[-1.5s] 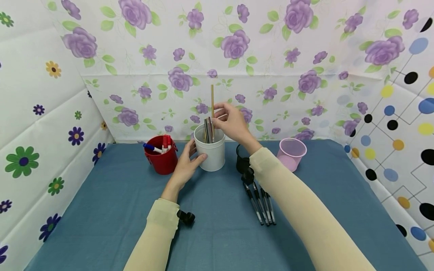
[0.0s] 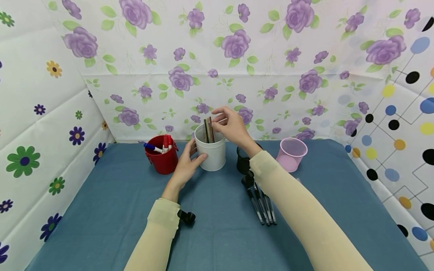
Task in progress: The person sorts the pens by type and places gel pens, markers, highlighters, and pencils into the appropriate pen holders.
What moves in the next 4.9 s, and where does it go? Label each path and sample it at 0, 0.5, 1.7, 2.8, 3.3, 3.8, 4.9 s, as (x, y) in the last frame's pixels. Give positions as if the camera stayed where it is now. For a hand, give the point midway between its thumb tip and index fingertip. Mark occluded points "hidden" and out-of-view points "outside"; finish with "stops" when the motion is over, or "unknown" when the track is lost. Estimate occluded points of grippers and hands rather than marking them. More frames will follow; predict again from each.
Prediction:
left hand: (199, 144) (199, 144) (195, 138) (201, 134) (215, 141) (229, 150) (238, 154)
right hand: (210, 119) (218, 118) (254, 137) (274, 156) (279, 163) (279, 167) (277, 170)

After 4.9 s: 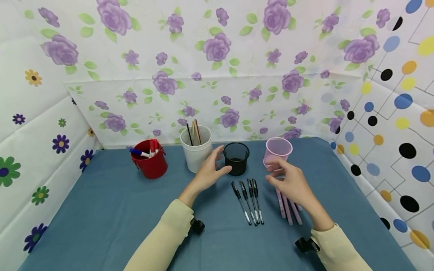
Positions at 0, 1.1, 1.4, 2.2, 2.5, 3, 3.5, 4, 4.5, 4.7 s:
right hand: (262, 170) (262, 171) (261, 172) (252, 180) (245, 187) (237, 193) (233, 192) (234, 196) (235, 193) (238, 189)

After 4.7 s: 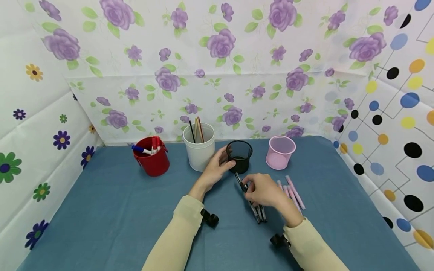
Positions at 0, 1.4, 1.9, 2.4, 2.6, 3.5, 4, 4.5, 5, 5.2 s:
black gel pen: (247, 194) (260, 147) (259, 133) (256, 132) (255, 131) (247, 138) (246, 141) (244, 150) (237, 150) (237, 150)
right hand: (241, 187) (255, 144) (254, 132) (252, 129) (252, 128) (243, 136) stops

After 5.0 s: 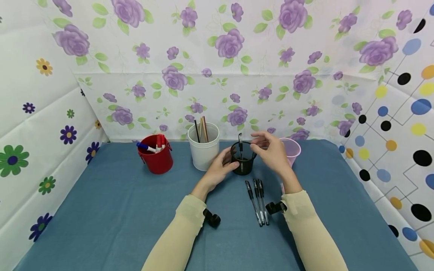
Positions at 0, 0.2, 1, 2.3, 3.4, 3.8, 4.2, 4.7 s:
right hand: (248, 140) (250, 140) (254, 150) (247, 189) (243, 193) (244, 195) (245, 193) (247, 190)

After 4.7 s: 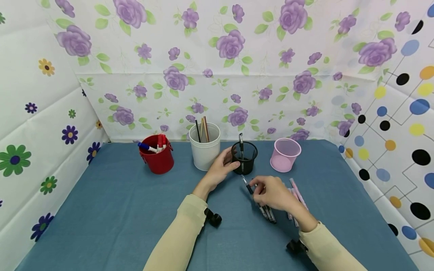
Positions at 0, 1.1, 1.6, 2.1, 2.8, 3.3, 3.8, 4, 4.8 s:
black gel pen: (254, 196) (259, 175) (264, 161) (266, 150) (265, 136) (261, 129) (255, 130) (253, 133) (248, 140)
right hand: (248, 190) (254, 169) (260, 156) (262, 145) (262, 131) (258, 124) (252, 127) (250, 128) (246, 136)

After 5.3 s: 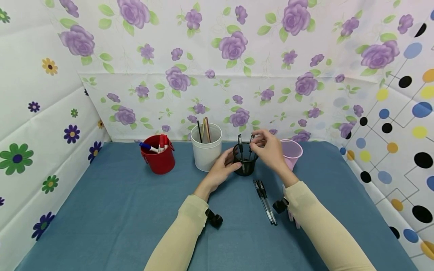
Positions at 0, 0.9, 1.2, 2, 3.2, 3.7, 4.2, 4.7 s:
black gel pen: (263, 202) (263, 202) (263, 202) (263, 202) (261, 207) (259, 202) (258, 187) (261, 171)
right hand: (248, 138) (257, 157) (258, 167) (253, 186) (250, 195) (249, 191) (250, 176) (255, 161)

